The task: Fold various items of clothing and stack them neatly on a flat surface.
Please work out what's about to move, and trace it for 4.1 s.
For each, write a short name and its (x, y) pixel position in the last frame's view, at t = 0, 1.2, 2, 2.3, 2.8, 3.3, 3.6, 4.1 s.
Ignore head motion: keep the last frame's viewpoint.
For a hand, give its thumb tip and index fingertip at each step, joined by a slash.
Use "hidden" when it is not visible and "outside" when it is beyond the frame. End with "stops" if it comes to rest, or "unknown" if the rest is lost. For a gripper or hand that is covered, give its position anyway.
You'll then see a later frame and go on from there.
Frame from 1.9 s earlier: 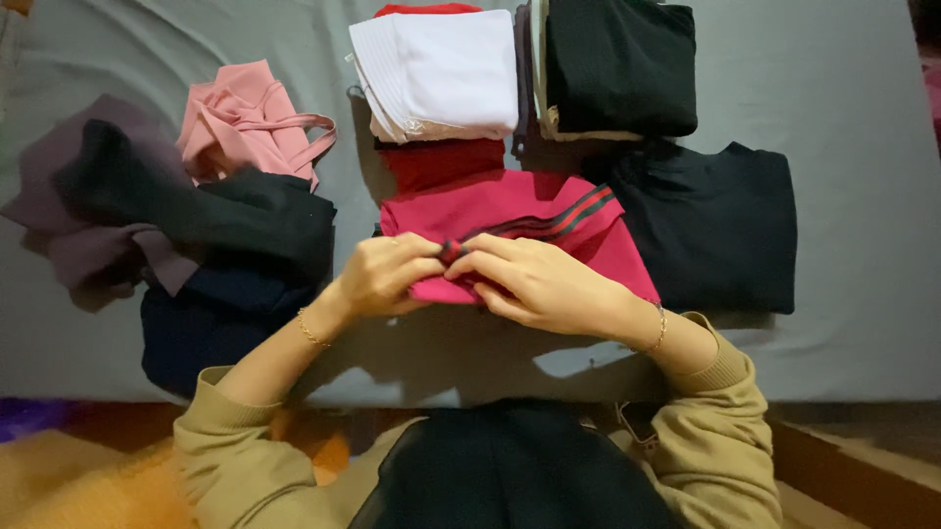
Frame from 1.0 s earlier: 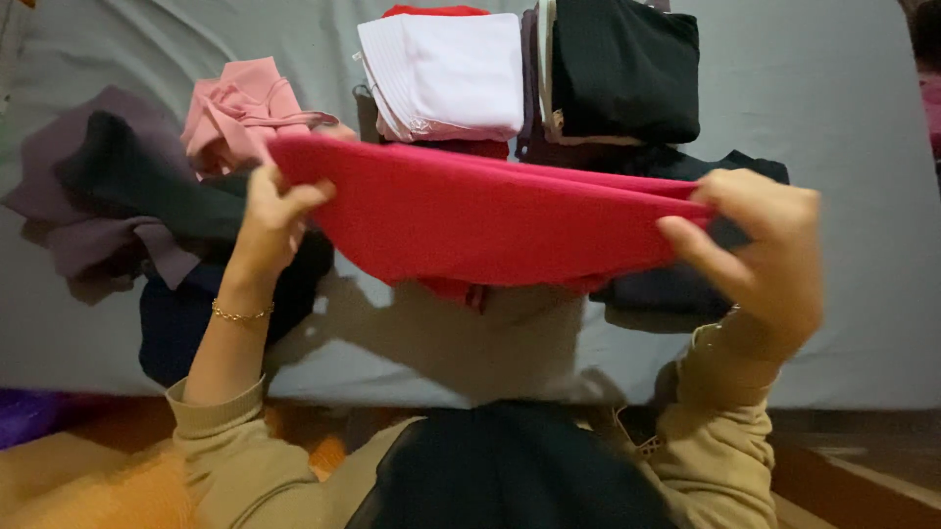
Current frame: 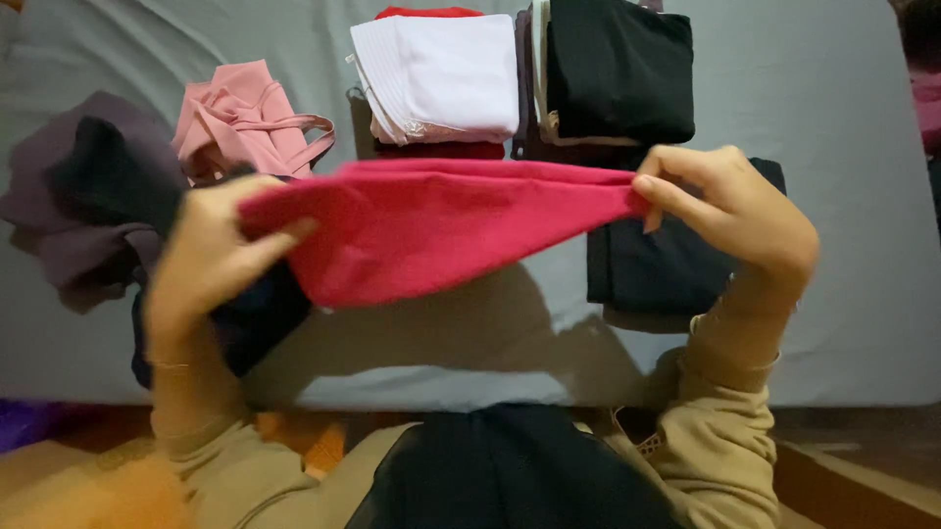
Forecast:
magenta garment with striped trim: (434, 223) (443, 303) (429, 233) stops
left hand: (307, 229)/(301, 202) (360, 335)/(368, 317) (474, 307)/(471, 241) (476, 306)/(475, 241) (475, 308)/(474, 242) (475, 307)/(477, 245) (479, 320)/(473, 244) (480, 346)/(489, 267)
right hand: (642, 181)/(641, 196) (593, 295)/(610, 289) (488, 340)/(473, 265) (489, 336)/(474, 266) (501, 331)/(474, 268) (515, 316)/(492, 279) (515, 317)/(491, 280) (527, 296)/(498, 265)

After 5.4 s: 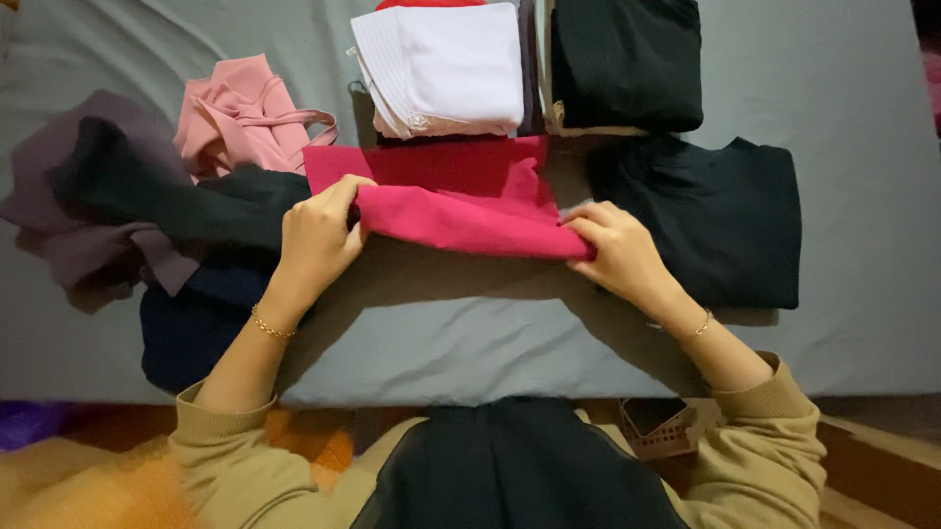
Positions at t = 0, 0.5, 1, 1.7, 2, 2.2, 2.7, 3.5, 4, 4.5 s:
magenta garment with striped trim: (453, 206) (507, 287) (487, 252) (486, 252) (484, 252) (485, 252) (485, 250) (491, 286) stops
left hand: (365, 210)/(369, 186) (371, 275)/(356, 244) (387, 204)/(368, 163) (397, 210)/(384, 197) (403, 214)/(387, 200) (400, 204)/(388, 196) (394, 199)/(400, 195) (385, 313)/(380, 326) (392, 353)/(387, 354) (361, 363)/(383, 335)
right hand: (572, 259)/(566, 230) (669, 236)/(650, 232) (609, 188)/(609, 172) (596, 204)/(596, 210) (581, 205)/(591, 195) (585, 200)/(586, 193) (598, 193)/(581, 188) (608, 268)/(609, 281) (617, 282)/(626, 288) (577, 250)/(596, 225)

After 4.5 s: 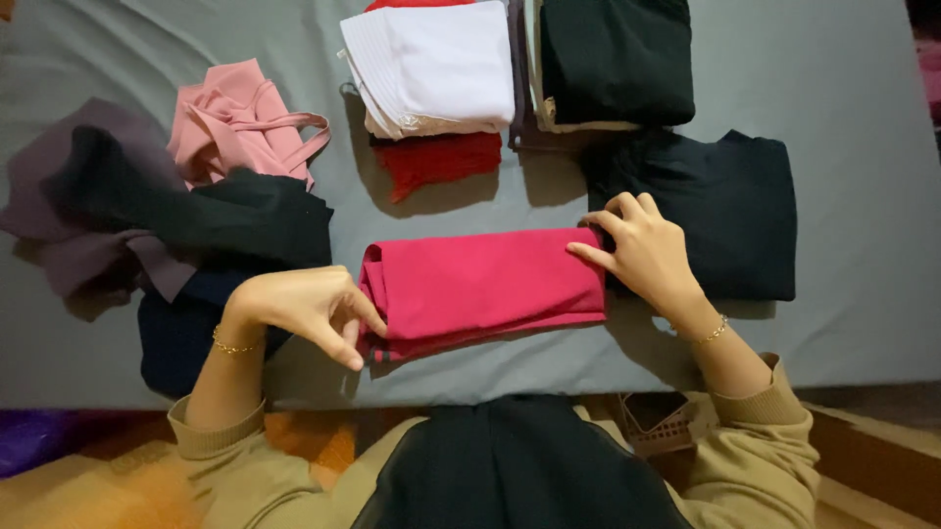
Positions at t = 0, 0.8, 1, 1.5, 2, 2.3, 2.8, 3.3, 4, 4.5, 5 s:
magenta garment with striped trim: (485, 289) (479, 286) (479, 286) (481, 285) (479, 287) (484, 288) (484, 288) (489, 281) (544, 261) (493, 276) (475, 279)
left hand: (356, 363)/(379, 334) (475, 336)/(488, 268) (467, 330)/(487, 268) (461, 340)/(495, 286) (480, 364)/(495, 291) (480, 364)/(496, 290) (476, 351)/(497, 290) (467, 330)/(509, 302) (477, 354)/(505, 319) (477, 362)/(501, 323) (443, 302)/(449, 288)
right hand: (571, 246)/(589, 221) (505, 317)/(495, 254) (506, 319)/(496, 255) (534, 328)/(505, 271) (524, 321)/(516, 253) (565, 257)/(590, 227) (570, 283)/(590, 249) (578, 290)/(577, 239) (645, 243)/(644, 183) (537, 275)/(531, 203) (444, 347)/(443, 318)

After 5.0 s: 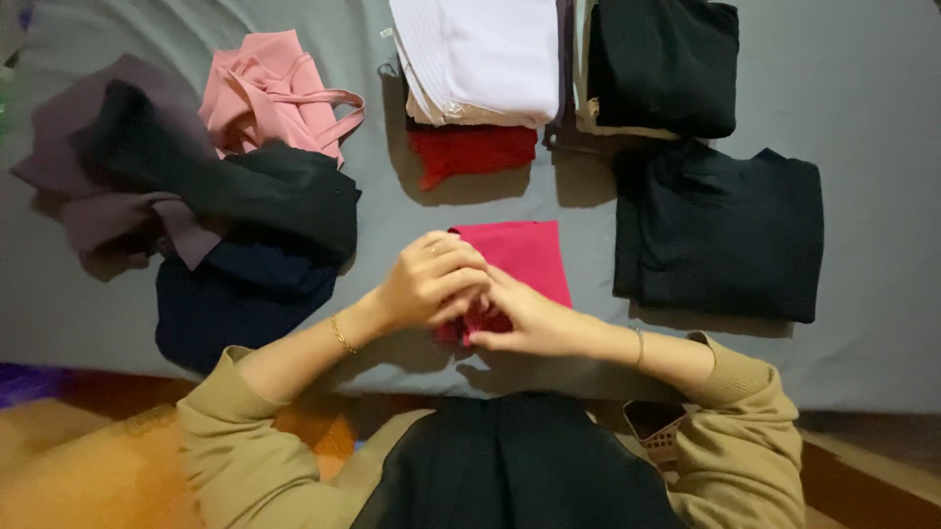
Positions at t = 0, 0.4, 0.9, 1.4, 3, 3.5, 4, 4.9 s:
magenta garment with striped trim: (507, 275) (508, 275) (505, 276) (509, 263) (494, 252) stops
left hand: (475, 295)/(484, 282) (474, 275)/(474, 269) (473, 266)/(471, 270) (458, 314)/(486, 254) (419, 293)/(455, 321) outside/(382, 497) outside/(355, 490) outside
right hand: (471, 341)/(472, 312) (476, 357)/(465, 334) (471, 345)/(442, 314) (493, 313)/(475, 299) (649, 302)/(576, 292) unknown

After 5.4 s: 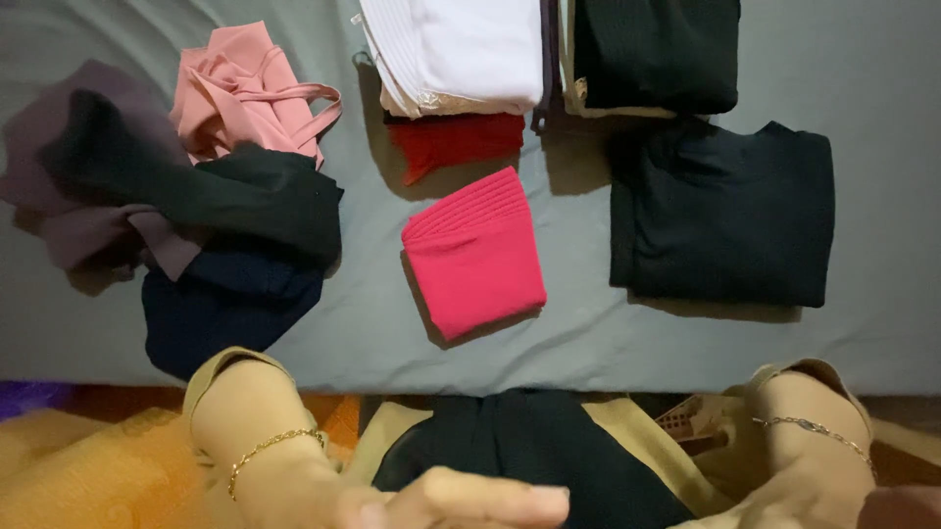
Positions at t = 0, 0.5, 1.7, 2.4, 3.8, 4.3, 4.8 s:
magenta garment with striped trim: (475, 257) (475, 257) (475, 257) (475, 257) (473, 264) (473, 266) (472, 215)

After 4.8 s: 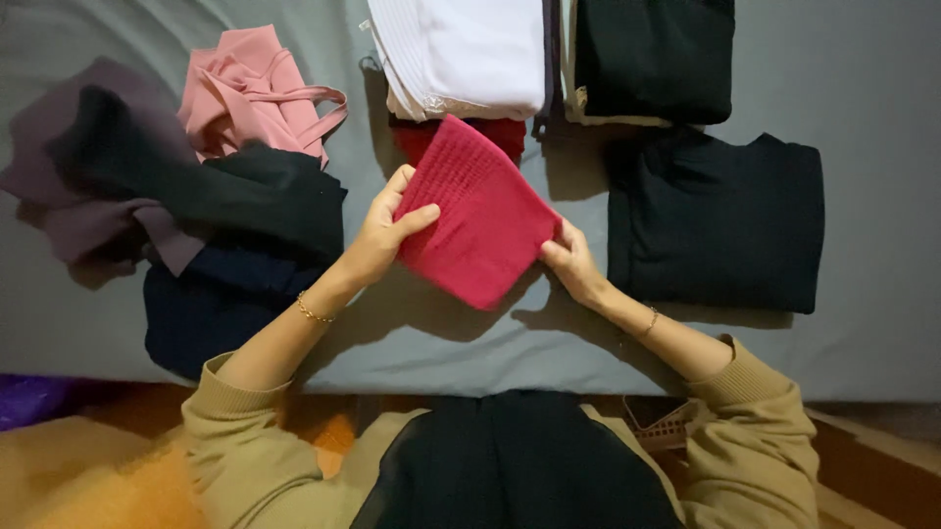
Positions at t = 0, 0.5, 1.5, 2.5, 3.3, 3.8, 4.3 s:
magenta garment with striped trim: (473, 215) (487, 243) (486, 254) (458, 36) (462, 34) (461, 49) (464, 71)
left hand: (437, 210)/(434, 190) (458, 237)/(460, 199) (464, 243)/(466, 218) outside (440, 18)/outside (459, 18)/outside (461, 53)/outside
right hand: (535, 247)/(529, 206) (535, 241)/(528, 217) (486, 295)/(484, 225) (509, 248)/(513, 178) (483, 40)/outside (471, 37)/outside (469, 67)/(475, 10)

